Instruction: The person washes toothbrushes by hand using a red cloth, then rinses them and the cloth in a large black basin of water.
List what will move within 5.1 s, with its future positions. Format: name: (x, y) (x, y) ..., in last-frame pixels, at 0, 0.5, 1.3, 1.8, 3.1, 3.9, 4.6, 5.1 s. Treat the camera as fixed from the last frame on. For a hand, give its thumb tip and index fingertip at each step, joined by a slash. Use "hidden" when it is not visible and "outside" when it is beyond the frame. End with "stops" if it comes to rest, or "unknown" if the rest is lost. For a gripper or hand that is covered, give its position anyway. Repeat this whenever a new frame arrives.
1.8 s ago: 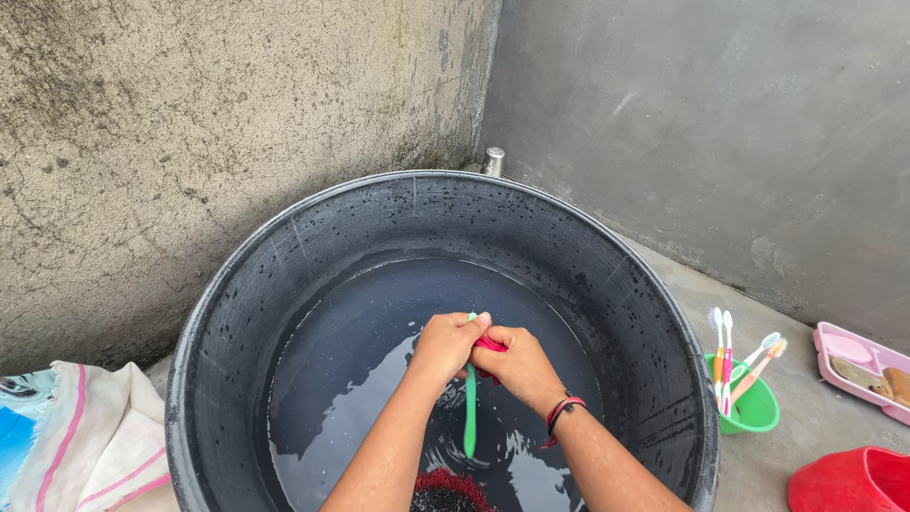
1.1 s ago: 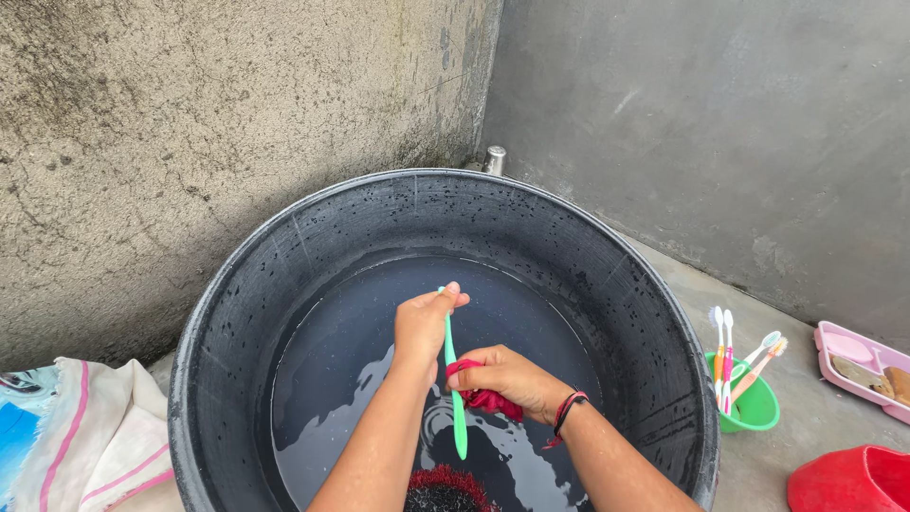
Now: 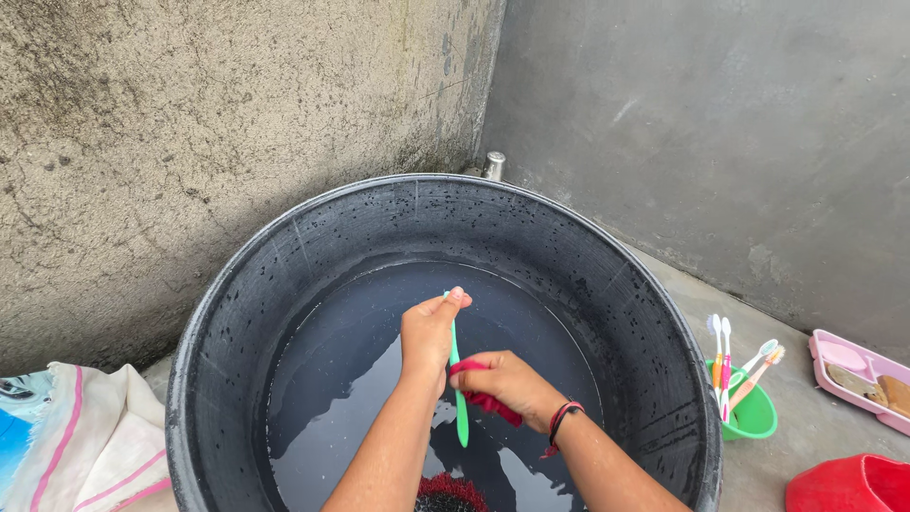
mint green toothbrush: (456, 370) (447, 361) (468, 385) (426, 365) (483, 387) (479, 387) (461, 350) (472, 341)
red cloth: (483, 393) (483, 404) (490, 370) (472, 419) (483, 346) (487, 356) (485, 379) (486, 358)
left hand: (458, 293)/(468, 301) (436, 284)/(448, 291) (476, 302)/(491, 316) (398, 280)/(419, 286) (464, 304)/(487, 311) (467, 299)/(486, 307) (420, 283)/(441, 288) (468, 312)/(473, 318)
right hand: (450, 377)/(450, 387) (450, 399)/(456, 406) (466, 348)/(464, 363) (438, 419)/(442, 427) (467, 349)/(491, 328) (468, 344)/(459, 342) (467, 374)/(464, 370) (467, 355)/(470, 352)

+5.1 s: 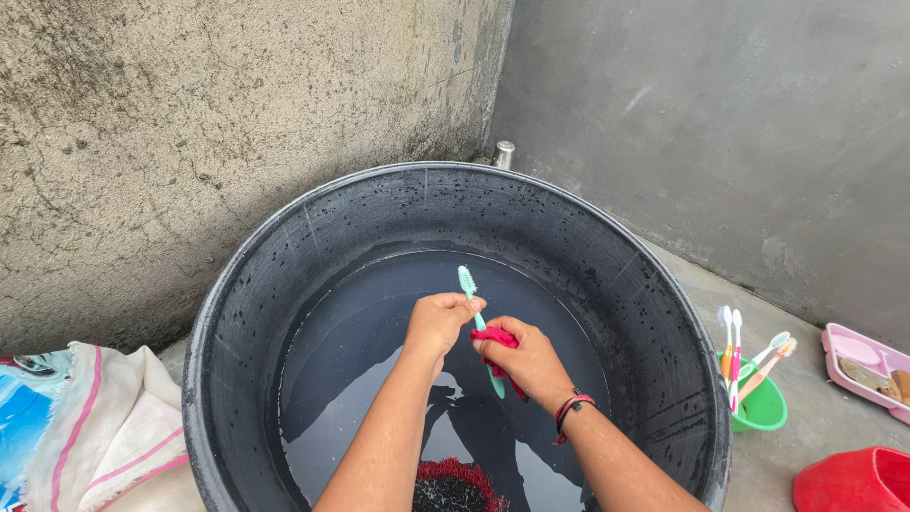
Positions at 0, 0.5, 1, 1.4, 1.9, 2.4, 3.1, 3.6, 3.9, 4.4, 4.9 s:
mint green toothbrush: (482, 330) (469, 323) (471, 331) (466, 357) (466, 358) (473, 344) (488, 354) (458, 324) (456, 324) (487, 353) (472, 334)
red cloth: (496, 347) (484, 386) (498, 364) (510, 327) (499, 327) (492, 334) (496, 330) (489, 358) (489, 362) (499, 339) (495, 352)
left hand: (479, 301)/(483, 307) (480, 289)/(486, 289) (473, 298)/(477, 302) (480, 322)/(477, 320) (476, 318)/(474, 321) (469, 297)/(469, 312) (475, 307)/(482, 318) (442, 285)/(448, 293) (442, 287)/(448, 293) (475, 307)/(478, 323) (452, 298)/(461, 303)
right hand: (477, 344)/(480, 341) (472, 389)/(469, 391) (482, 352)/(490, 353) (502, 321)/(500, 305) (490, 333)/(495, 315) (483, 345)/(480, 323) (493, 335)/(483, 310) (486, 369)/(475, 350) (488, 372)/(476, 354) (498, 346)/(486, 324) (490, 361)/(482, 343)

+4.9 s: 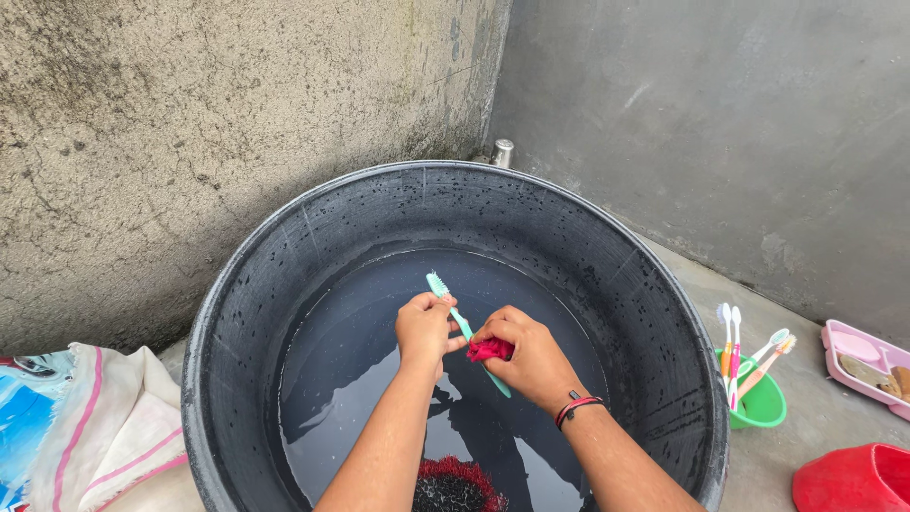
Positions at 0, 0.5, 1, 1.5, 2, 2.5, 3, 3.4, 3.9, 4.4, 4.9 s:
mint green toothbrush: (468, 333) (446, 324) (466, 331) (498, 360) (454, 319) (439, 316) (440, 323) (442, 339) (453, 342) (438, 331) (451, 328)
red cloth: (491, 350) (493, 366) (490, 354) (498, 328) (486, 348) (489, 348) (490, 362) (484, 387) (489, 378) (490, 412) (483, 390)
left hand: (448, 297)/(457, 302) (422, 284)/(432, 290) (451, 293)/(457, 301) (482, 314)/(492, 316) (428, 287)/(441, 286) (402, 280)/(418, 281) (413, 291)/(431, 286) (421, 295)/(441, 286) (436, 298)/(454, 292) (419, 290)/(437, 281) (440, 283)/(448, 279)
right hand: (486, 359)/(478, 341) (490, 379)/(481, 366) (485, 366)/(478, 349) (492, 334)/(491, 313) (480, 359)/(476, 340) (484, 361)/(480, 346) (471, 364)/(472, 348) (455, 372)/(451, 374) (461, 367)/(464, 374) (458, 409)/(466, 411) (460, 400)/(472, 394)

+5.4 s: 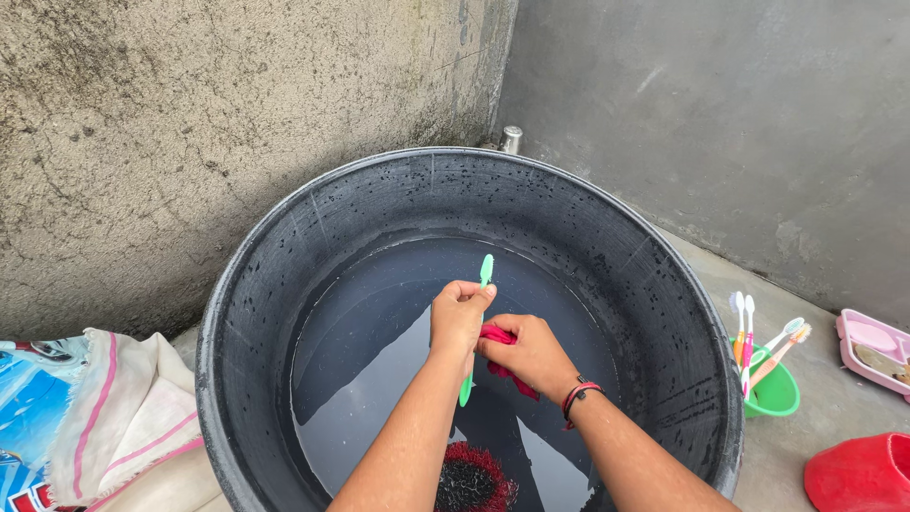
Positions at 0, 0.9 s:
red cloth: (502, 353) (496, 396)
left hand: (490, 287)/(485, 294) (473, 270)/(480, 269)
right hand: (481, 344)/(485, 350) (467, 391)/(469, 395)

